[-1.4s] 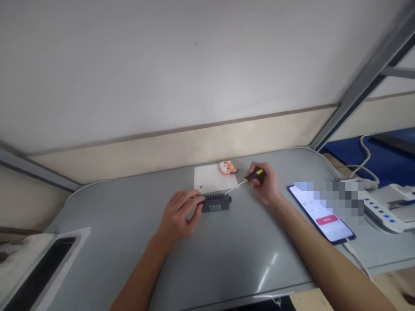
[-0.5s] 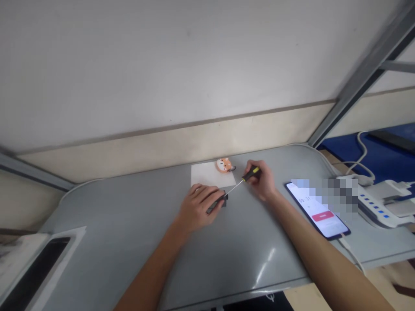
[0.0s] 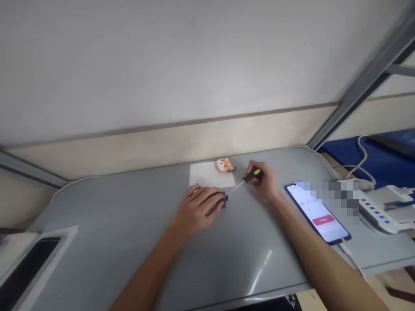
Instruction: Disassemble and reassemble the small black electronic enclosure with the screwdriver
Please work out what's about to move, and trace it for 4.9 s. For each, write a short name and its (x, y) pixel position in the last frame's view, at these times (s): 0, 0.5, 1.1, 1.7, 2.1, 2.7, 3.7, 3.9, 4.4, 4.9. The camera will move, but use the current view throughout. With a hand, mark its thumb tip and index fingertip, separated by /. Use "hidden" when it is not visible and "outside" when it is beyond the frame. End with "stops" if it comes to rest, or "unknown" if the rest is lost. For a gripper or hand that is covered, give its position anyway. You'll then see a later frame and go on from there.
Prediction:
black and yellow screwdriver: (248, 178) (251, 175) (222, 180) (220, 182) (226, 174) (238, 169) (243, 170) (242, 173) (235, 181) (234, 182)
black electronic enclosure body: (217, 202) (218, 202) (220, 204) (211, 206) (215, 203) (220, 205) (223, 208) (222, 206) (218, 200) (218, 200)
left hand: (219, 200)/(225, 198) (218, 202)/(224, 202) (220, 209)/(228, 204) (199, 213)/(208, 203) (202, 203)/(204, 203) (206, 197)/(208, 199) (212, 214)/(215, 206) (210, 204)/(214, 205) (196, 188)/(205, 195) (199, 195)/(205, 196)
right hand: (253, 163)/(251, 173) (258, 160)/(256, 169) (225, 174)/(220, 178) (225, 177)/(218, 180) (237, 166)/(227, 172) (248, 159)/(240, 165) (255, 160)/(247, 167) (252, 162)/(245, 169) (242, 168)/(238, 177) (240, 169)/(235, 177)

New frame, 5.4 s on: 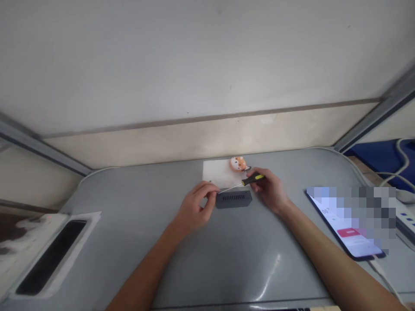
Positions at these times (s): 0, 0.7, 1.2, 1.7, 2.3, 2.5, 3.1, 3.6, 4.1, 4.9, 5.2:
black and yellow screwdriver: (248, 181) (249, 181) (249, 181) (251, 181) (235, 181) (237, 178) (259, 176) (255, 179) (258, 179) stops
black electronic enclosure body: (233, 200) (233, 200) (233, 200) (233, 200) (233, 200) (233, 198) (221, 199) stops
left hand: (214, 193)/(220, 194) (212, 198)/(221, 196) (212, 197)/(221, 196) (210, 197)/(220, 196) (204, 193)/(214, 187) (222, 204)/(231, 194) (218, 201)/(225, 193) (221, 201)/(227, 192) (222, 200)/(229, 194) (222, 201)/(231, 194) (216, 197)/(225, 190)
right hand: (256, 169)/(250, 177) (257, 169)/(251, 176) (257, 169)/(251, 177) (259, 169)/(253, 176) (240, 175)/(233, 180) (243, 173)/(235, 178) (268, 164)/(264, 172) (264, 167)/(260, 175) (265, 166)/(261, 175) stops

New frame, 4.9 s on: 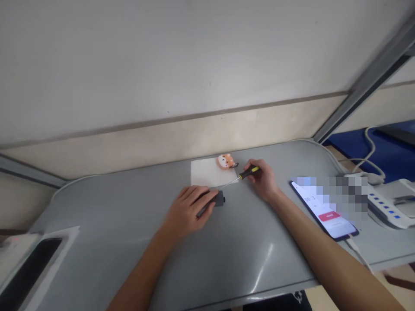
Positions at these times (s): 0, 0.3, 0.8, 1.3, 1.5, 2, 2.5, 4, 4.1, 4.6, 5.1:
black and yellow screwdriver: (244, 175) (245, 174) (246, 172) (249, 169) (251, 167) (250, 170) (263, 181) (231, 221) (230, 223) (239, 205) (240, 186)
left hand: (210, 201)/(218, 193) (204, 198)/(212, 190) (184, 187)/(192, 182) (167, 184)/(177, 181) (172, 184)/(181, 182) (190, 195)/(193, 184) (207, 200)/(204, 191) (204, 197)/(212, 196) (204, 197)/(212, 196) (209, 205)/(211, 202) (216, 205)/(214, 201)
right hand: (251, 160)/(248, 170) (251, 161)/(246, 169) (255, 160)/(251, 165) (258, 160)/(254, 164) (260, 159)/(255, 163) (258, 158)/(256, 164) (264, 157)/(263, 175) (224, 214)/(224, 227) (222, 216)/(223, 228) (239, 190)/(234, 208) (251, 169)/(243, 181)

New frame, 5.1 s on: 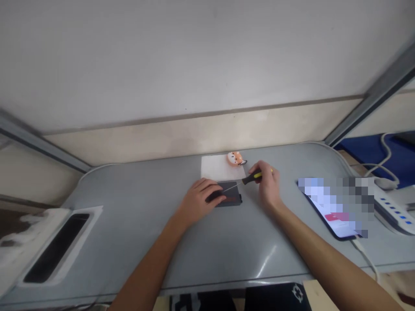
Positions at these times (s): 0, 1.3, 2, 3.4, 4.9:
black and yellow screwdriver: (248, 179) (261, 169) (250, 179) (251, 181) (255, 169)
black electronic enclosure body: (226, 195) (226, 206) (213, 206) stops
black enclosure cover with red lettering: (226, 194) (227, 204) (214, 205) stops
left hand: (225, 195)/(223, 191) (218, 199)/(225, 191) (216, 186)/(225, 189) (224, 190)/(224, 192) (211, 170)/(211, 172)
right hand: (261, 163)/(251, 174) (272, 155)/(263, 164) (256, 164)/(251, 176) (256, 165)/(251, 177) (266, 155)/(257, 164)

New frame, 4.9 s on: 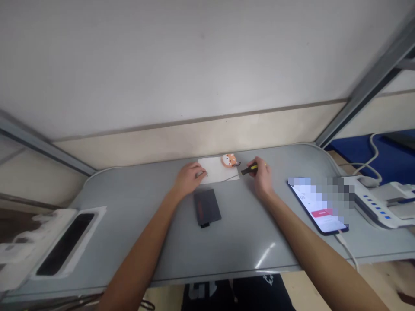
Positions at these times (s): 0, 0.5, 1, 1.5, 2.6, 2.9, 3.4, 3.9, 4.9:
black and yellow screwdriver: (246, 171) (251, 170) (248, 193) (250, 189) (243, 188) (255, 181) (245, 183) (227, 175) (223, 173)
black electronic enclosure body: (207, 208) (207, 208) (224, 206) (224, 203) (218, 201) (220, 200) (224, 201) (219, 198) (218, 199)
black enclosure cover with red lettering: (207, 206) (207, 206) (225, 205) (225, 202) (237, 197) (246, 194) (240, 197) stops
left hand: (207, 173)/(207, 174) (203, 177)/(205, 175) (226, 218)/(226, 194) (224, 217)/(227, 192) (220, 217)/(223, 189) (219, 214)/(222, 189) (225, 210)/(229, 194) (219, 205)/(222, 198) (220, 206)/(221, 198)
right hand: (256, 158)/(248, 166) (260, 156)/(253, 165) (240, 181)/(248, 196) (248, 174)/(252, 188) (242, 176)/(242, 191) (253, 169)/(251, 183) (241, 172)/(242, 186) (234, 170)/(225, 167) (229, 158)/(227, 167)

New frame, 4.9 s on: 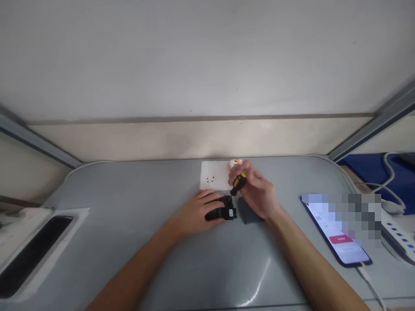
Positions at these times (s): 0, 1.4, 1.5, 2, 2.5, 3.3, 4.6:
right hand: (247, 168)/(243, 178) (255, 162)/(250, 171) (252, 164)/(247, 174) (251, 165)/(248, 171) (251, 164)/(247, 171) (253, 167)/(244, 173) (254, 167)/(250, 174)

